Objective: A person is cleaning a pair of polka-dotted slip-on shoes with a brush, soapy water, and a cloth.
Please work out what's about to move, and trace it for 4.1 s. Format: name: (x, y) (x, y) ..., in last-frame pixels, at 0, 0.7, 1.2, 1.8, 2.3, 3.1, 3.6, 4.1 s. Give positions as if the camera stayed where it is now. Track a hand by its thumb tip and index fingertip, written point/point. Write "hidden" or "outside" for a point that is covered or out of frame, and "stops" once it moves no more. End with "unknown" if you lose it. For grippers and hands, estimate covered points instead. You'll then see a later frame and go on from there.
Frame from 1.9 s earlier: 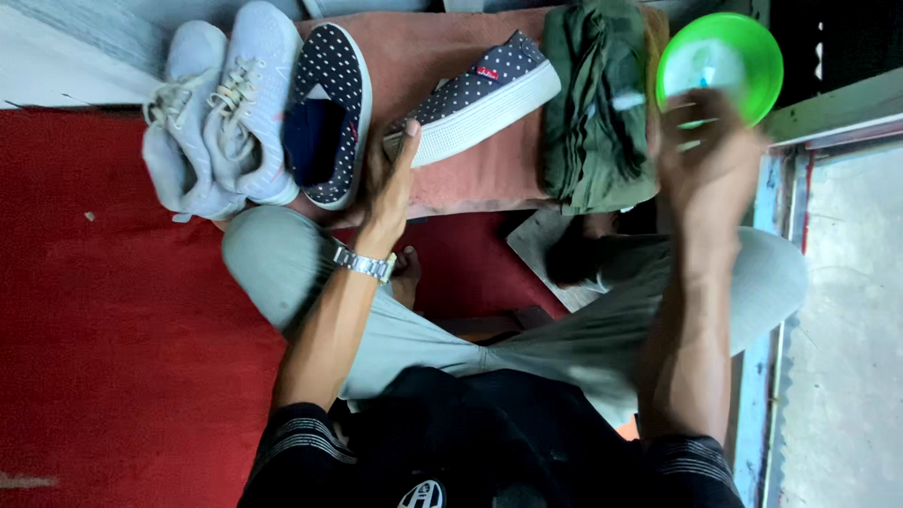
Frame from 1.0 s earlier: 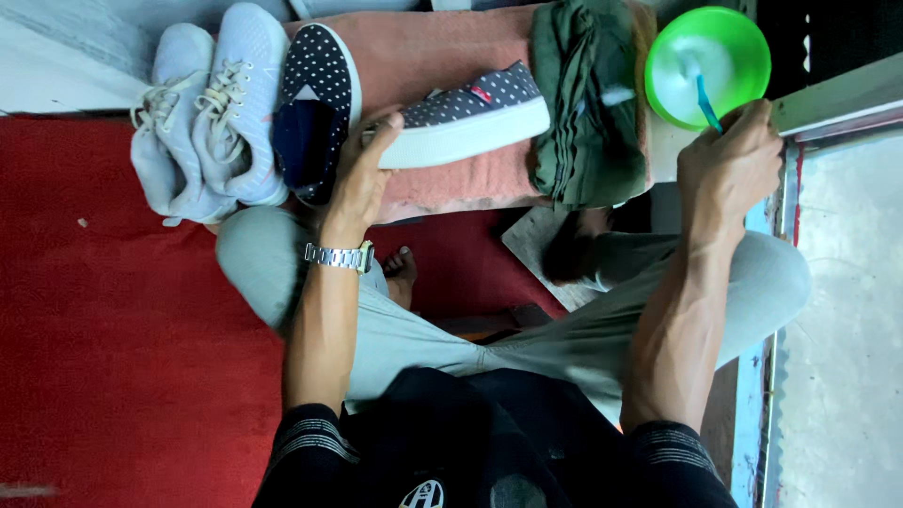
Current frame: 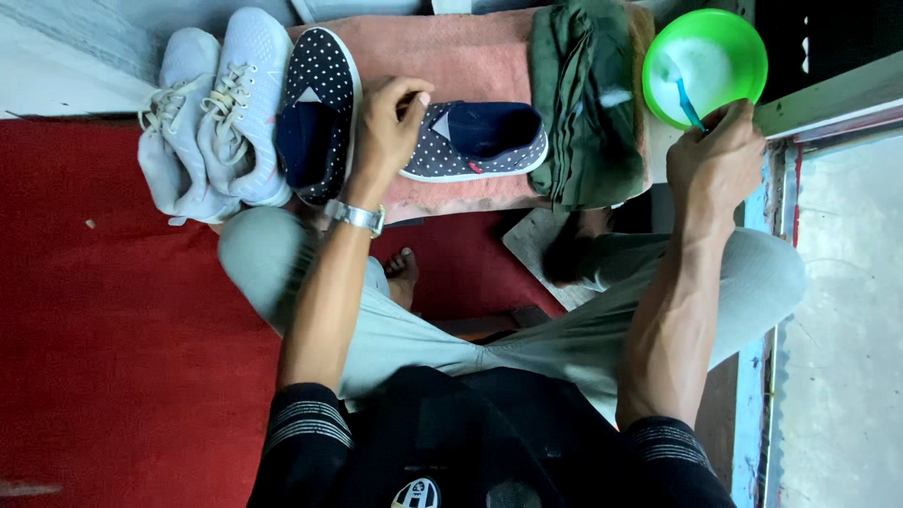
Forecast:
navy polka-dot slip-on shoe: (468, 141) (460, 144) (458, 132) (457, 128) (454, 132) (449, 136) (455, 155) (458, 158)
blue toothbrush: (689, 106) (685, 106) (687, 104) (686, 100) (684, 100) (706, 91) (691, 102) (690, 104)
left hand: (424, 95)/(432, 91) (448, 109)/(475, 95) (461, 146)/(493, 121) (419, 116)/(456, 114) (445, 145)/(456, 132) (433, 125)/(429, 105) (432, 140)/(433, 137) (449, 148)/(432, 123)
right hand: (703, 142)/(711, 127) (704, 139)/(707, 126) (703, 141)/(712, 125) (705, 140)/(709, 121) (705, 129)/(705, 116) (726, 130)/(717, 119) (712, 133)/(710, 126) (708, 133)/(708, 125)

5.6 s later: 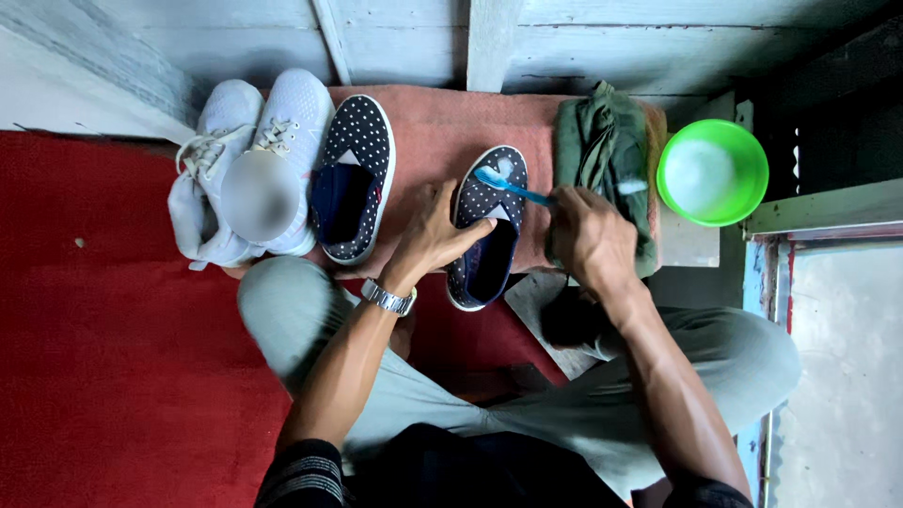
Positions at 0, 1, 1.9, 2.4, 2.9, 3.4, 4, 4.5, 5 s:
blue toothbrush: (526, 193) (548, 185) (590, 204) (563, 219) (551, 222) (568, 211) (570, 210) (554, 215) (556, 208)
left hand: (491, 225)/(459, 181) (474, 252)/(448, 225) (437, 224)/(461, 189) (438, 217)/(460, 193) (439, 216)/(452, 194) (444, 215)/(453, 198) stops
right hand: (556, 215)/(549, 198) (581, 206)/(573, 194) (621, 237)/(607, 227) (592, 250)/(588, 242) (578, 252)/(572, 239) (598, 244)/(594, 233) (602, 236)/(592, 230) (591, 247)/(584, 241) (589, 237)/(583, 234)

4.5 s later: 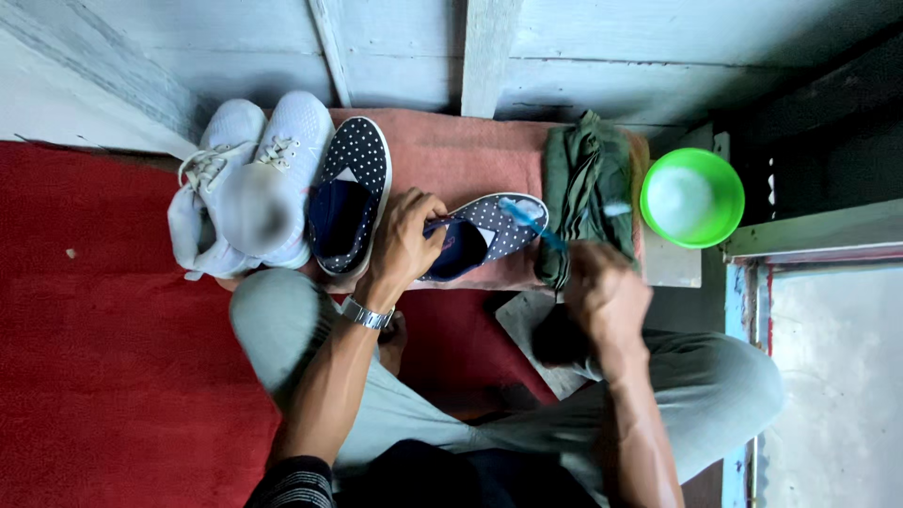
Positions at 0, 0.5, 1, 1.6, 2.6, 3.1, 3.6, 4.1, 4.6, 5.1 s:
blue toothbrush: (543, 231) (545, 225) (561, 223) (556, 226) (564, 232) (579, 241) (562, 247) (575, 240) (564, 232) (533, 225)
right hand: (578, 262)/(572, 257) (577, 253)/(571, 250) (592, 254)/(588, 247) (588, 250)/(584, 245) (589, 256)/(587, 249) (611, 260)/(600, 256) (590, 267)/(585, 259) (600, 260)/(593, 251) (594, 253)/(589, 245) (564, 243)/(554, 240)

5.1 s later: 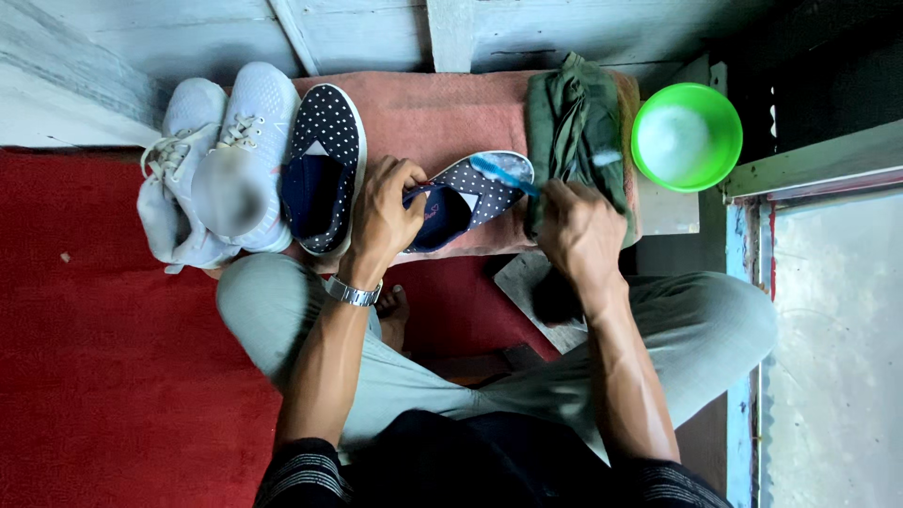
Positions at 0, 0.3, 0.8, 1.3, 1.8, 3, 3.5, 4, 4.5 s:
blue toothbrush: (516, 182) (516, 182) (517, 177) (520, 177) (506, 180) (531, 190) (525, 196) (545, 192) (543, 197)
right hand: (549, 198)/(540, 196) (547, 203)/(540, 198) (545, 193)/(543, 186) (550, 190)/(547, 185) (539, 196)/(537, 199) (567, 204)/(563, 202) (556, 212)/(555, 207) (578, 210)/(573, 206) (579, 216)/(575, 209)

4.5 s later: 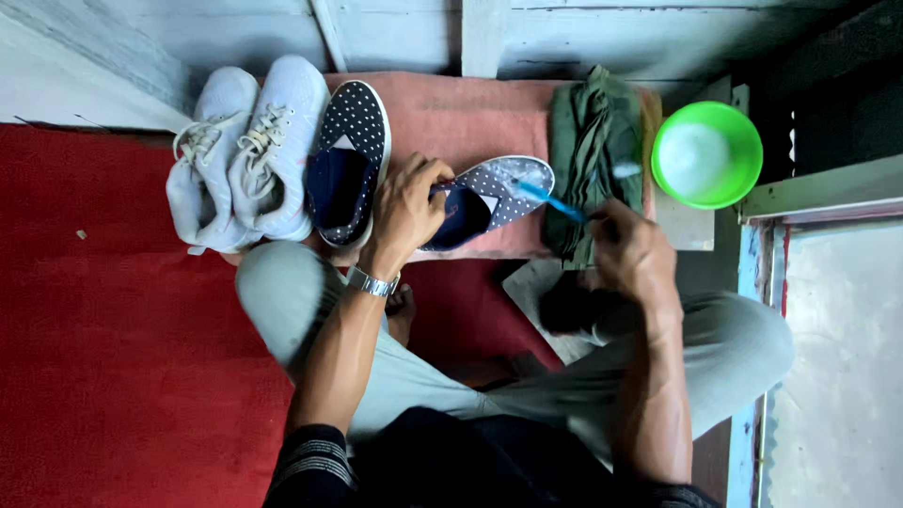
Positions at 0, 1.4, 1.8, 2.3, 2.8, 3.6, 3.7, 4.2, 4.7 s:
blue toothbrush: (563, 207) (561, 212) (576, 199) (571, 192) (544, 191) (524, 192) (539, 196) (543, 188) (600, 208)
right hand: (598, 228)/(594, 221) (590, 229)/(584, 222) (602, 219)/(596, 212) (598, 214)/(593, 210) (573, 215)/(568, 213) (543, 222)/(549, 215) (569, 219)/(568, 212) (585, 211)/(579, 207) (640, 237)/(632, 227)

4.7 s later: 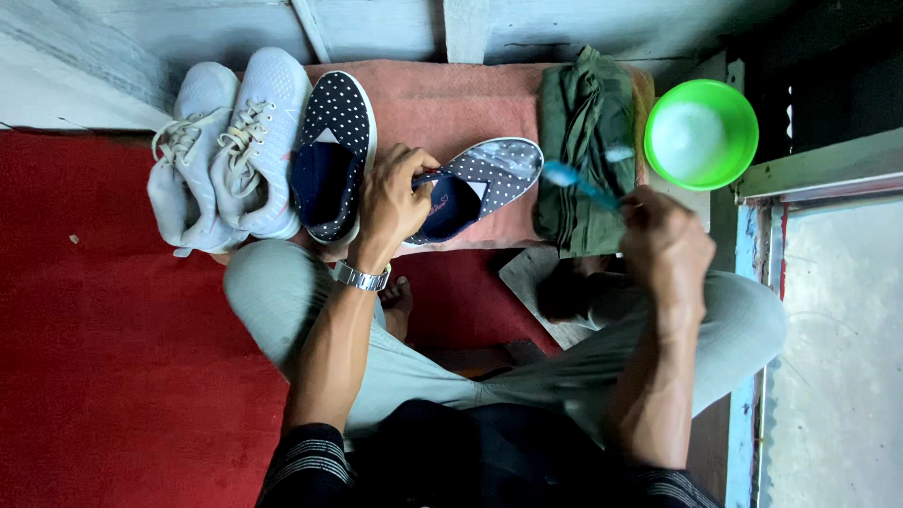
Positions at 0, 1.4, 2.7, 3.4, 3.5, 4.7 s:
blue toothbrush: (593, 190) (687, 181) stops
dark green cloth: (586, 152) (586, 152) (586, 152) (555, 63) (490, 79) (574, 214)
right hand: (635, 218)/(626, 208) (601, 223)/(632, 212) (598, 173)/(617, 155) (574, 86)/(577, 68) (535, 114)/(523, 78) (619, 224)/(579, 199)

